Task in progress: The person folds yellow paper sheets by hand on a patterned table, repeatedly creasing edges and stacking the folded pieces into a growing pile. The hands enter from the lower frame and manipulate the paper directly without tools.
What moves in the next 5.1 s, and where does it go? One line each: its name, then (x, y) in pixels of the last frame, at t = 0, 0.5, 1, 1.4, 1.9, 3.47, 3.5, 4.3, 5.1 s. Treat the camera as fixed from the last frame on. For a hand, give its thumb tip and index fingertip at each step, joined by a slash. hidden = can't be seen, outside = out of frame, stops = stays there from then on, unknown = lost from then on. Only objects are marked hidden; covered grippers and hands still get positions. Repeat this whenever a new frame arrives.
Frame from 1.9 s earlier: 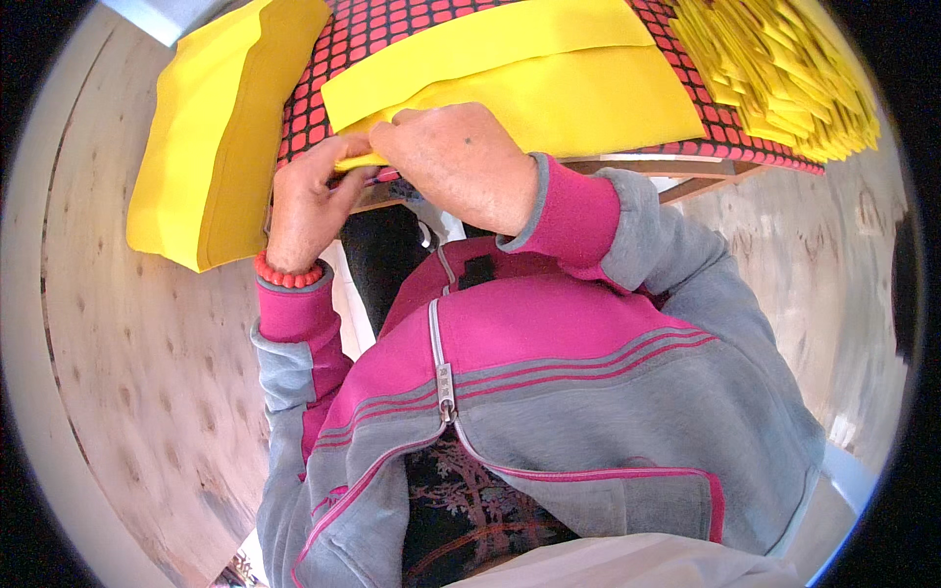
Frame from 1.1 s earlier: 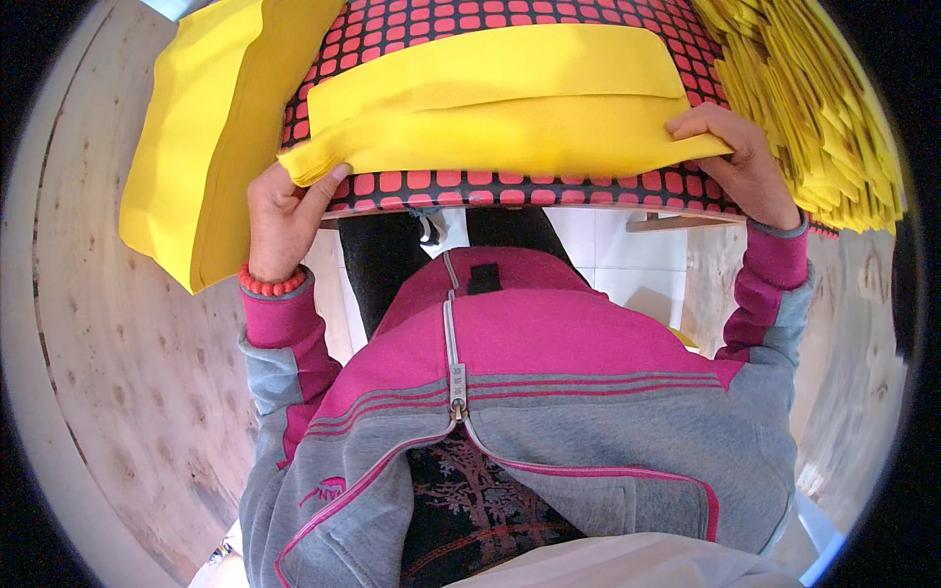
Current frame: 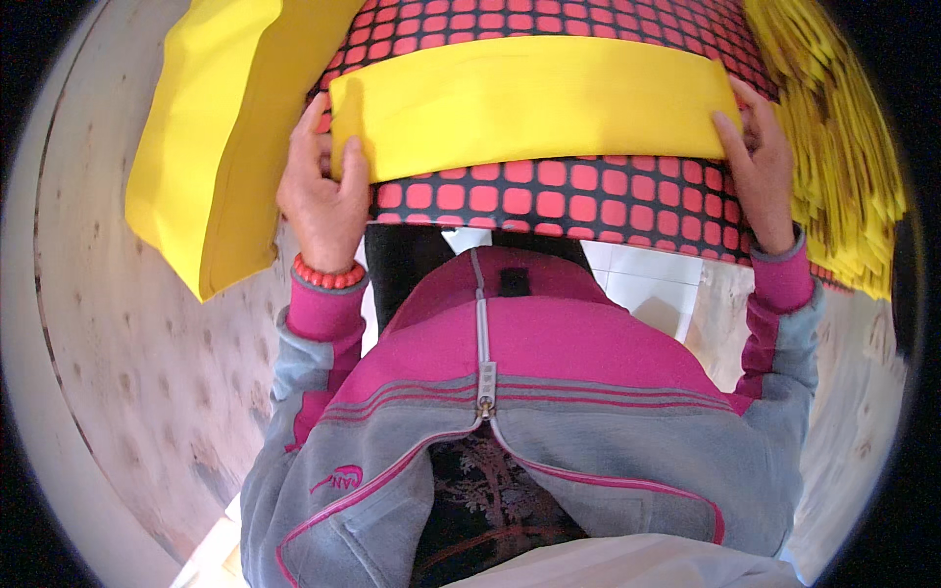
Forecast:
folded yellow paper strip: (537, 97) (530, 99) (561, 94) (557, 94) (585, 94) (541, 102) (543, 102) (555, 97) (547, 96)
left hand: (352, 143)/(322, 102) (341, 144)/(327, 113) (511, 151)/(513, 77) (587, 165)/(577, 83) (574, 138)/(576, 77) (497, 176)/(488, 112) (512, 169)/(506, 103) (564, 127)/(551, 61) (445, 102)/(410, 45)
right hand: (723, 112)/(732, 79) (719, 121)/(728, 83) (715, 117)/(726, 80) (715, 120)/(729, 85) (598, 177)/(614, 141) (612, 133)/(632, 66) (608, 136)/(634, 69) (688, 179)/(713, 161) (683, 93)/(687, 56)

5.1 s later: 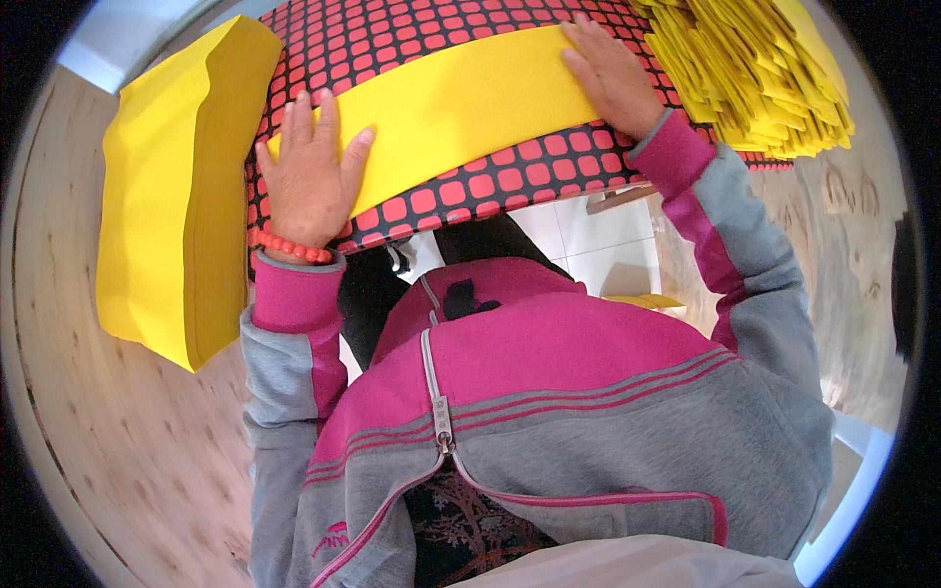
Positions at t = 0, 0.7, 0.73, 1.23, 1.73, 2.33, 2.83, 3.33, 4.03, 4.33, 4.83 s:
folded yellow paper strip: (448, 106) (434, 112) (434, 112) (447, 100) (474, 176) (473, 154) (416, 41) (415, 26) (421, 93) stops
left hand: (363, 139)/(321, 98) (378, 151)/(330, 105) (366, 155)/(318, 112) (457, 270)/(480, 245) (484, 200)/(505, 179) (471, 182)/(484, 144) (371, 22)/outside (394, 54)/(403, 36) (373, 161)/(328, 112) (424, 175)/(405, 108) (427, 212)/(415, 128)
right hand: (564, 60)/(558, 27) (553, 65)/(539, 31) (559, 63)/(546, 29) (555, 36)/(554, 15) (594, 174)/(608, 180) outside/(368, 7) unknown

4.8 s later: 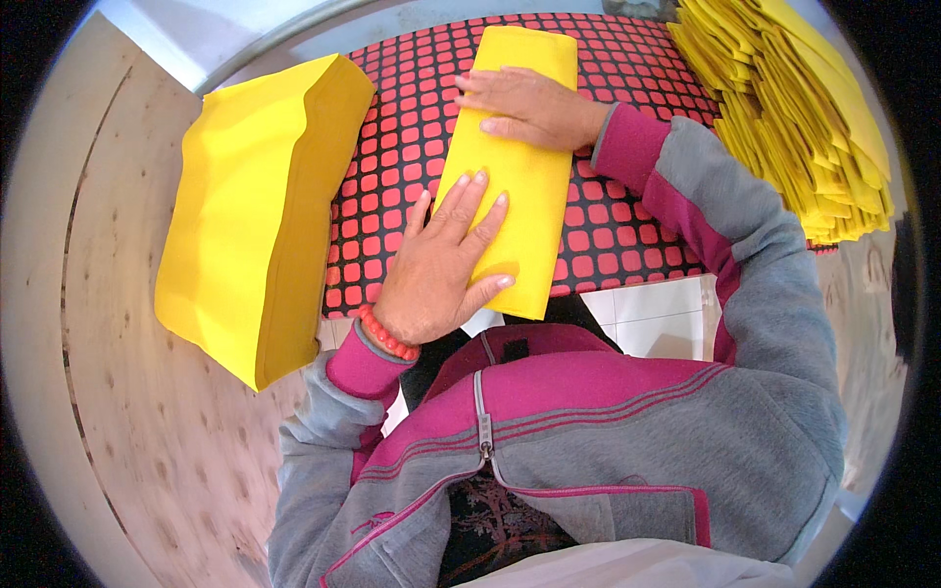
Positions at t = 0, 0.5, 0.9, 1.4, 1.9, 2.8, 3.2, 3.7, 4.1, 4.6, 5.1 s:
folded yellow paper strip: (510, 162) (508, 164) (509, 165) (504, 181) (508, 169) (565, 168) (594, 190) (611, 188) (624, 175) (665, 142) hidden
left hand: (502, 279)/(501, 199) (497, 312)/(502, 213) (477, 308)/(499, 258) (518, 318)/(541, 271) (512, 310)/(541, 282) (602, 327)/(644, 263) (539, 303)/(537, 237) (498, 289)/(493, 255) (473, 248)/(462, 215) (464, 245)/(455, 209) (457, 241)/(449, 209)
right hand: (487, 131)/(461, 101) (506, 52)/(494, 28) (536, 16)/outside (626, 185)/(599, 140) (578, 331)/(568, 316) (589, 283)/(566, 273) (672, 276)/(645, 254) (669, 284)/(646, 262) (683, 273)/(673, 257) (742, 249)/(737, 228) unknown

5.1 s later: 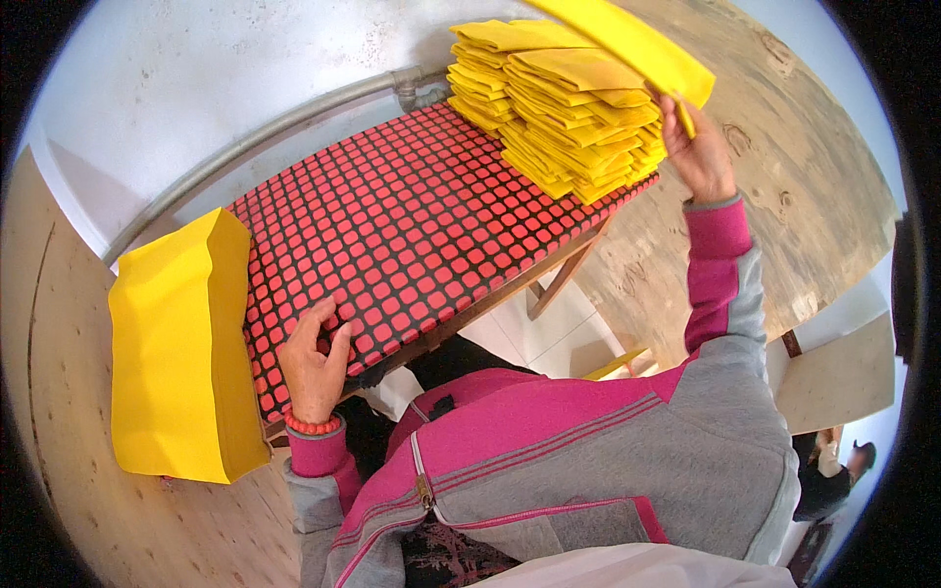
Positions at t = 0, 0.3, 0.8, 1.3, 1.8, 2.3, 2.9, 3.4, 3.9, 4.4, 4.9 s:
thin unfolded yellow paper sheets: (165, 350) (165, 350) (165, 350) (165, 350) (165, 350) (165, 350) (165, 350) (165, 350) (165, 350) (165, 350) (183, 383)
left hand: (344, 327)/(329, 305) (342, 329)/(330, 308) (340, 329)/(329, 310) (337, 330)/(326, 309) (329, 324)/(318, 301) (341, 438)/(333, 431) (356, 467)/(350, 461) (278, 509)/(274, 503) (182, 462)/(182, 440) (185, 465)/(182, 446) (193, 477)/(186, 455)
right hand: (677, 97)/(663, 91) (677, 63)/(667, 59) (661, 67)/(652, 66) (676, 80)/(668, 87) (701, 125)/(692, 127) (446, 397)/(444, 392) (382, 352)/(376, 345) (398, 403)/(398, 391) (228, 458)/(204, 461) (231, 453)/(213, 453) (239, 455)/(218, 464)

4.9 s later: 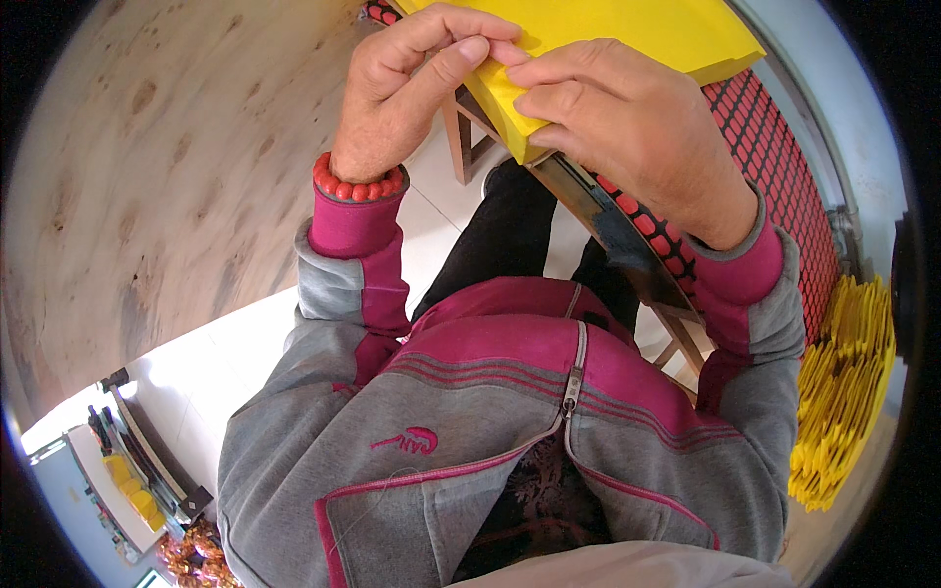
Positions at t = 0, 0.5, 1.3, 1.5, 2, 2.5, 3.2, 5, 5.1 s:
thin unfolded yellow paper sheets: (581, 15) (579, 8) (580, 6) (577, 8) (577, 7) (581, 7) (546, 43) (573, 15) (573, 15)
left hand: (460, 48)/(492, 32) (465, 73)/(498, 51) (487, 53)/(484, 31) (475, 46)/(466, 29) (461, 90)/(491, 67) (480, 84)/(490, 64) (470, 38)/(464, 28) (478, 48)/(516, 48) (476, 50)/(515, 48)
right hand: (551, 129)/(534, 98) (552, 95)/(550, 82) (575, 88)/(557, 57) (563, 118)/(556, 94) (550, 87)/(556, 71) (567, 94)/(570, 80) (600, 322)/(604, 307) (554, 120)/(554, 103) (554, 116)/(556, 100)

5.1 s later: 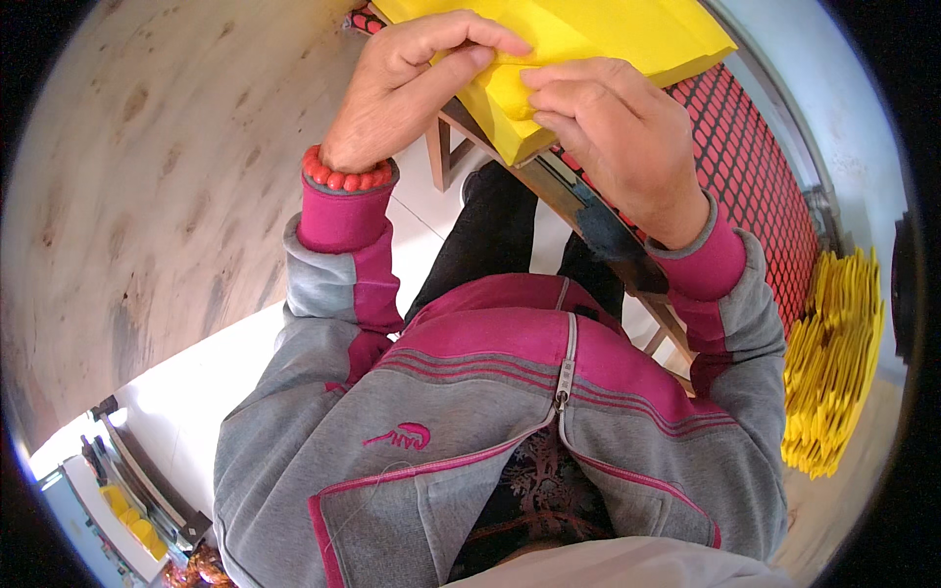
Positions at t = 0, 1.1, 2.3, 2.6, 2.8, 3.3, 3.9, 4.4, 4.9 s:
thin unfolded yellow paper sheets: (559, 22) (555, 20) (553, 8) (555, 9) (554, 10) (513, 62) (507, 71) (565, 48) (569, 36)
left hand: (465, 57)/(502, 54) (462, 57)/(465, 43) (493, 88)/(495, 76) (495, 90)/(494, 76) (496, 92)/(494, 76) (464, 46)/(454, 32) (458, 61)/(478, 53) (466, 62)/(501, 54) (460, 61)/(501, 57)
right hand: (543, 118)/(546, 102) (549, 105)/(563, 88) (550, 101)/(564, 73) (546, 100)/(559, 77) (548, 98)/(558, 80) (575, 148)/(591, 119) (601, 237)/(611, 219) (599, 242)/(610, 235) (605, 254)/(610, 241)

